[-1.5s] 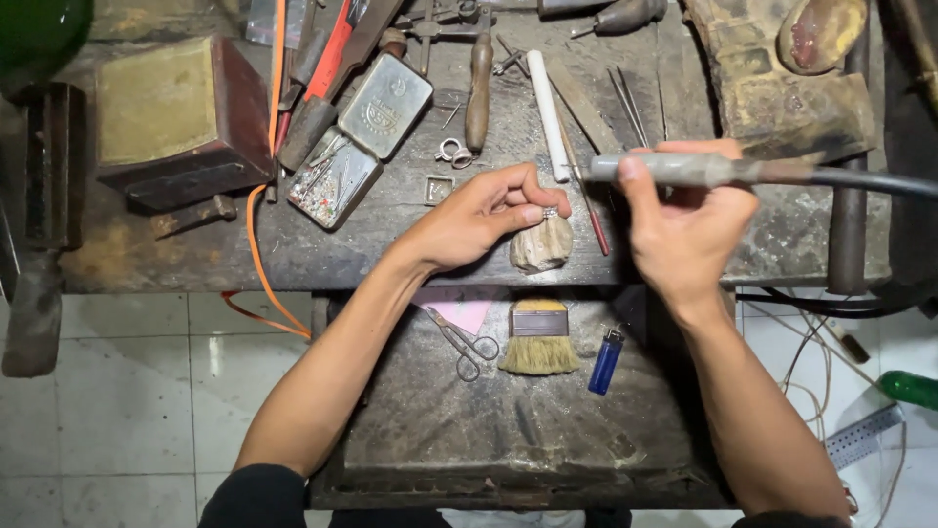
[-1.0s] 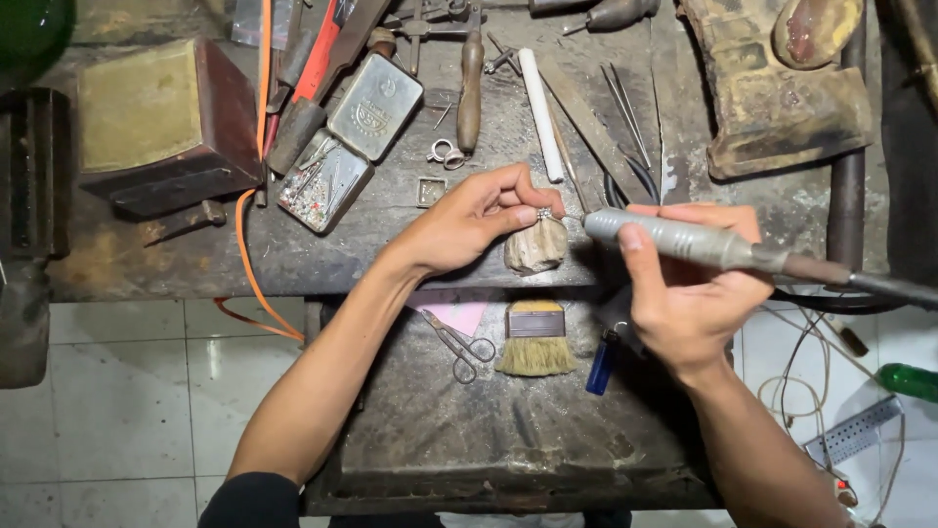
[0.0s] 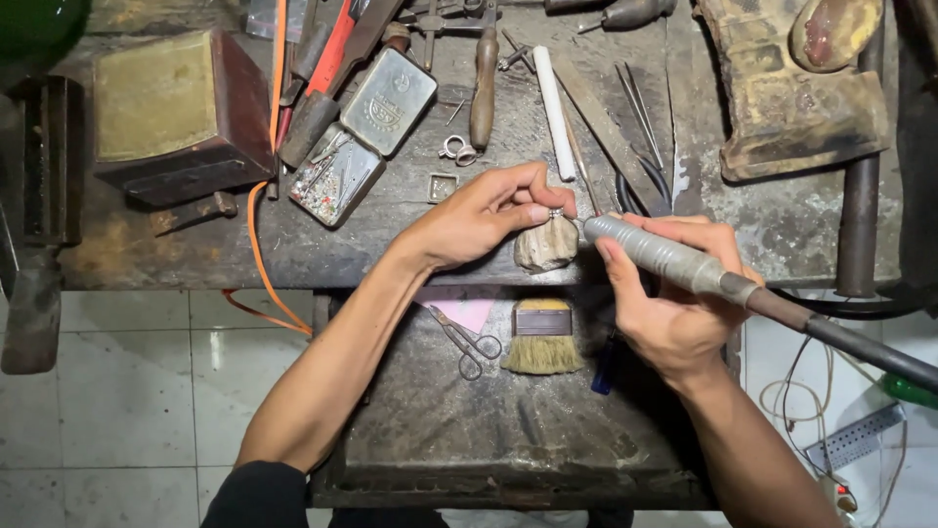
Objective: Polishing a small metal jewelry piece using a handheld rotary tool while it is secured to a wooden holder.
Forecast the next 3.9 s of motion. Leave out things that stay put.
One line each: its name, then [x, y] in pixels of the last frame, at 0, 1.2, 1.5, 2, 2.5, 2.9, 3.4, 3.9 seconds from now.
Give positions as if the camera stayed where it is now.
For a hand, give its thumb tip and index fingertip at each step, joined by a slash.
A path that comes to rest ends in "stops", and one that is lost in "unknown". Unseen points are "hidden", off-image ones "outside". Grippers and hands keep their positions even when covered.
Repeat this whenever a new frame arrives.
gray rotary tool handpiece: [689, 268] [734, 200] [715, 192] [726, 249] [718, 265] [710, 252] [700, 246] [700, 242]
right hand: [603, 238]/[653, 231] [666, 179]/[708, 172] [647, 176]/[685, 169] [651, 223]/[692, 221] [639, 232]/[688, 231] [631, 224]/[675, 224] [605, 230]/[657, 217] [605, 225]/[652, 215]

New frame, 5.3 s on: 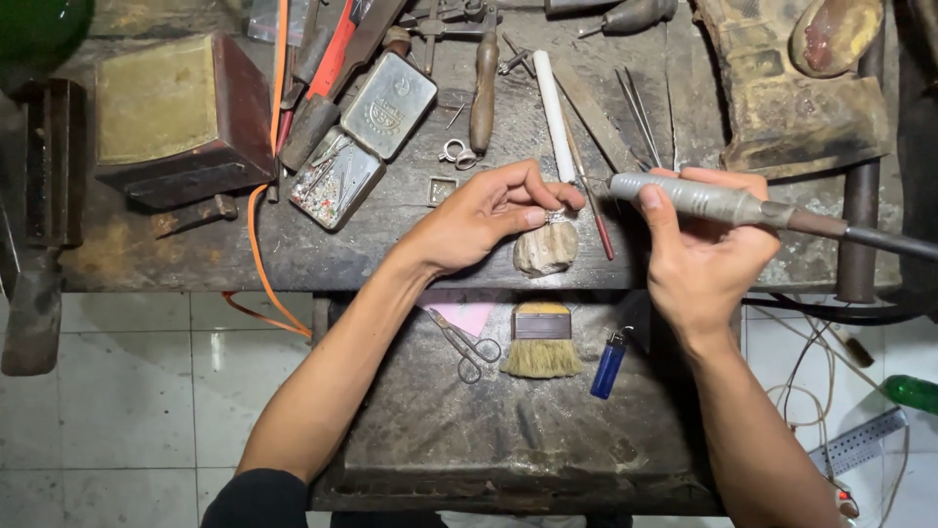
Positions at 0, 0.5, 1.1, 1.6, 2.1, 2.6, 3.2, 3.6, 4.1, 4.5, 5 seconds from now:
gray rotary tool handpiece: [723, 204] [709, 206] [721, 260] [707, 247] [706, 245] [723, 254] [715, 256] stops
right hand: [649, 188]/[692, 175] [633, 181]/[674, 179] [641, 229]/[688, 228] [616, 232]/[665, 222] [612, 230]/[659, 219] [633, 233]/[688, 226] [631, 235]/[680, 228] stops

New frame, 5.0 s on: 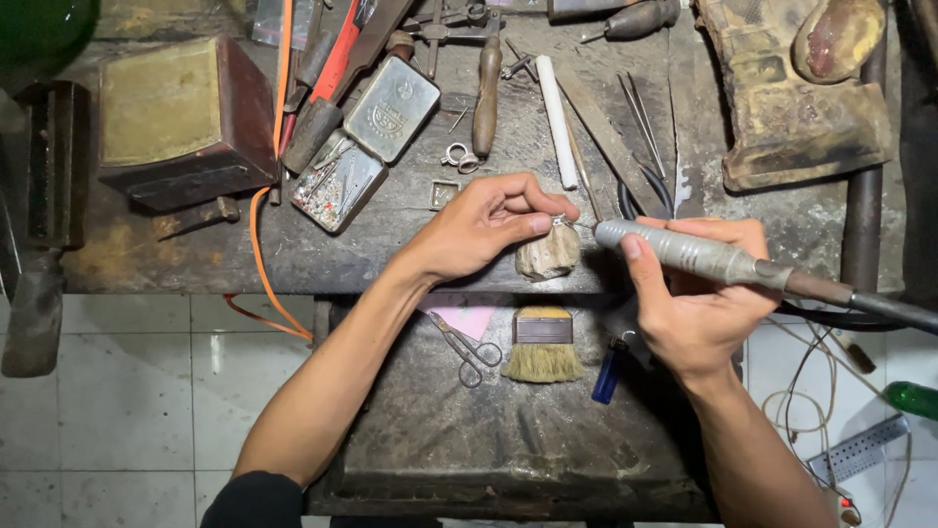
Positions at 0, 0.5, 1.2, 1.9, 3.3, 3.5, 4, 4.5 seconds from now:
gray rotary tool handpiece: [715, 260] [712, 247] [710, 236] [707, 243] [701, 171] [702, 175] [717, 266] [709, 271]
right hand: [631, 235]/[680, 231] [619, 229]/[664, 223] [614, 221]/[654, 219] [610, 228]/[652, 220] [637, 154]/[672, 152] [637, 155]/[671, 155] [644, 242]/[685, 236] [628, 236]/[677, 239]

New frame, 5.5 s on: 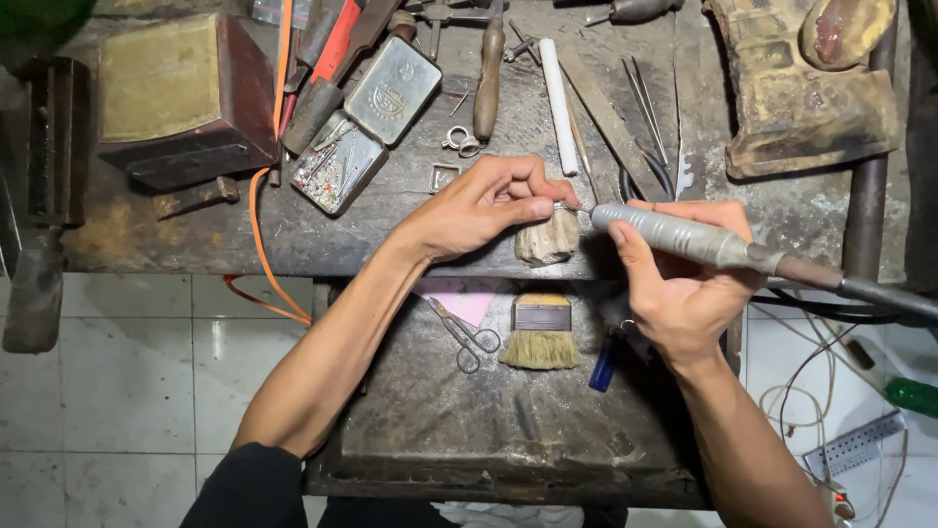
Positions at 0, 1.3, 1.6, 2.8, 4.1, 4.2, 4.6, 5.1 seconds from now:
gray rotary tool handpiece: [708, 243] [721, 240] [719, 238] [707, 229] [714, 158] [718, 161] [740, 230] [708, 239]
right hand: [620, 217]/[670, 215] [641, 215]/[685, 213] [642, 211]/[684, 210] [611, 211]/[657, 206] [644, 142]/[681, 139] [647, 143]/[687, 139] [658, 207]/[703, 195] [624, 212]/[671, 217]

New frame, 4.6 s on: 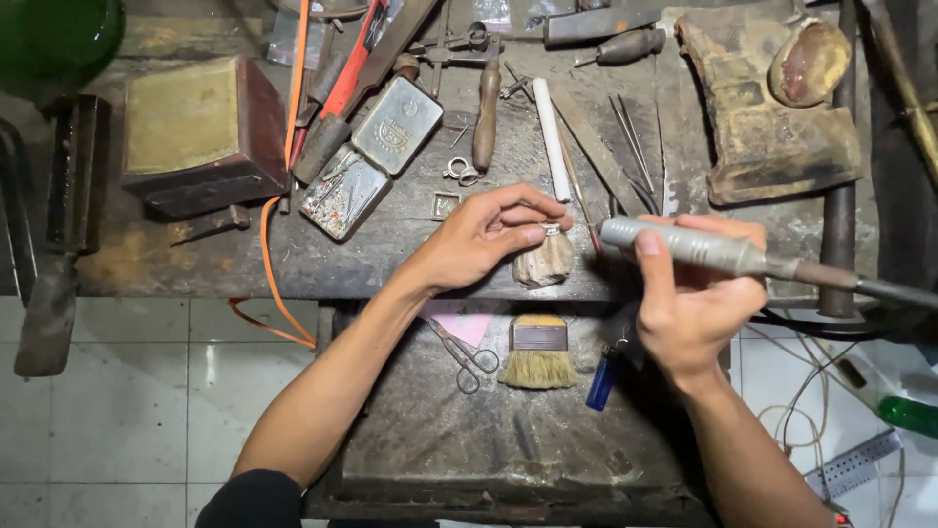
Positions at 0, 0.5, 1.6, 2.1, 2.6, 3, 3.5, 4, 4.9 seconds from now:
gray rotary tool handpiece: [720, 252] [692, 261] [689, 257] [779, 71] [773, 158] [768, 236] [721, 267] [711, 271] [713, 269]
left hand: [544, 231]/[562, 215] [546, 237]/[553, 228] [544, 235]/[545, 232] [543, 234]/[541, 235] [542, 233]/[548, 231] [541, 231]/[558, 222] [543, 233]/[558, 218] [545, 227]/[560, 203] [537, 197]/[541, 205]
right hand: [644, 231]/[685, 220] [613, 236]/[657, 241] [612, 234]/[658, 230] [794, 69]/[794, 39] unknown

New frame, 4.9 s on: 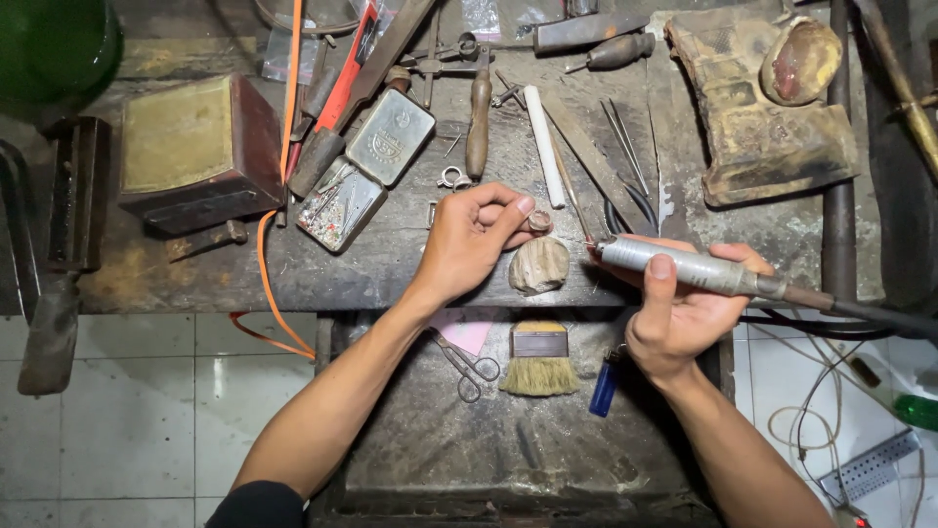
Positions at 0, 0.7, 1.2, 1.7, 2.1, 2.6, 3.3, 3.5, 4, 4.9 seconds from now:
gray rotary tool handpiece: [708, 273] [701, 265] [702, 268] [700, 266] [697, 267] [697, 260] [698, 242] [695, 248] stops
small silver ring: [538, 221] [548, 238] stops
left hand: [530, 205]/[535, 213] [546, 245]/[552, 227] [539, 242]/[550, 224] [539, 241]/[549, 223] [540, 241]/[548, 224] [539, 242]/[548, 228] stops
right hand: [659, 259]/[713, 255] [647, 250]/[697, 237] [651, 248]/[692, 238] [640, 247]/[680, 240] [633, 246]/[673, 241] [625, 241]/[666, 235] [611, 232]/[649, 219] [606, 236]/[646, 223] [600, 237]/[643, 227] [593, 234]/[636, 229]

